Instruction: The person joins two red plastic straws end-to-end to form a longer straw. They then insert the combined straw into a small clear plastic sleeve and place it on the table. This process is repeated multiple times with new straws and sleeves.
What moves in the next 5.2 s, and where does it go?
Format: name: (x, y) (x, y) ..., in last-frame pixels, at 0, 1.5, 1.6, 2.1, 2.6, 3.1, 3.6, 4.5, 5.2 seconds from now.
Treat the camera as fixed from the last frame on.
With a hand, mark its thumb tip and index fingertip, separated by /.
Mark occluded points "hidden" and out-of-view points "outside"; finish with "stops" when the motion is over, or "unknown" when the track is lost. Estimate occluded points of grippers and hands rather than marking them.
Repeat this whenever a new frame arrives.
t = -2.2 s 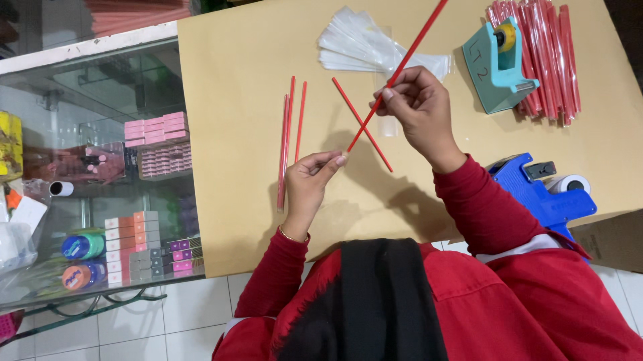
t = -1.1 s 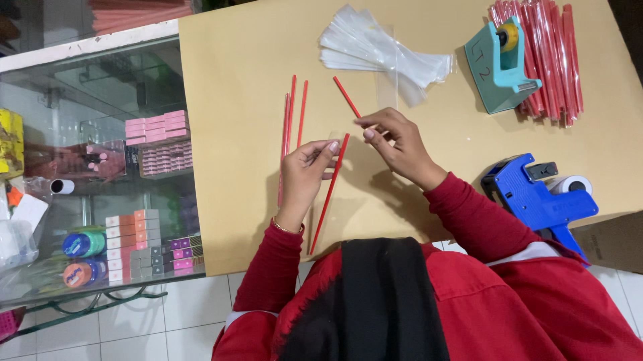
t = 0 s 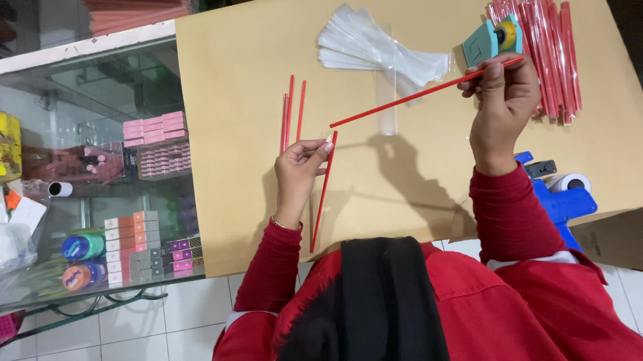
red plastic straw: (323, 192) (337, 183) (336, 180) (364, 139) (369, 139) (364, 134) (374, 147) (378, 155) (378, 157)
red plastic straw: (427, 92) (340, 184) (339, 181) (367, 140) (372, 139) (367, 135) (375, 149) (378, 157) (378, 159)
clear plastic sleeve: (323, 195) (337, 184) (337, 181) (364, 140) (369, 140) (364, 135) (374, 147) (378, 154) (378, 156)
left hand: (329, 146)/(326, 141) (355, 135)/(354, 127) (358, 132)/(357, 126) (343, 160)/(345, 161) (349, 161)/(350, 160) (344, 155)/(345, 157) (355, 163)/(353, 158) (360, 156)/(360, 154) (359, 162)/(357, 160)
right hand: (497, 61)/(488, 68) (364, 131)/(364, 125) (364, 132)/(368, 121) (403, 79)/(409, 77) (411, 79)/(414, 78) (413, 82)/(415, 84) (404, 111)/(414, 88) (404, 149)/(407, 148) (409, 149)/(410, 147)

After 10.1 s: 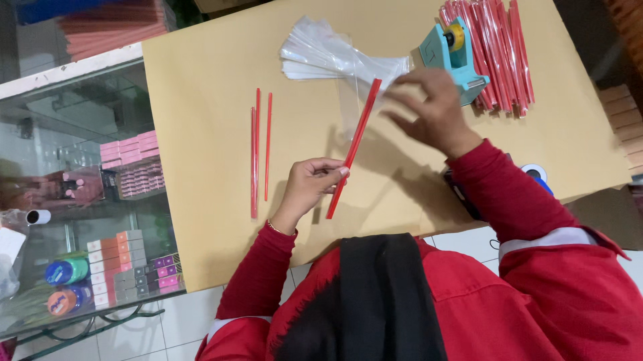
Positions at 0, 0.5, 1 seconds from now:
red plastic straw: (353, 149) (356, 147) (346, 138)
red plastic straw: (356, 150) (359, 148) (349, 138)
clear plastic sleeve: (354, 149) (357, 147) (347, 138)
right hand: (382, 106)/(383, 94) (478, 70)/(477, 76) (486, 92)/(482, 91)

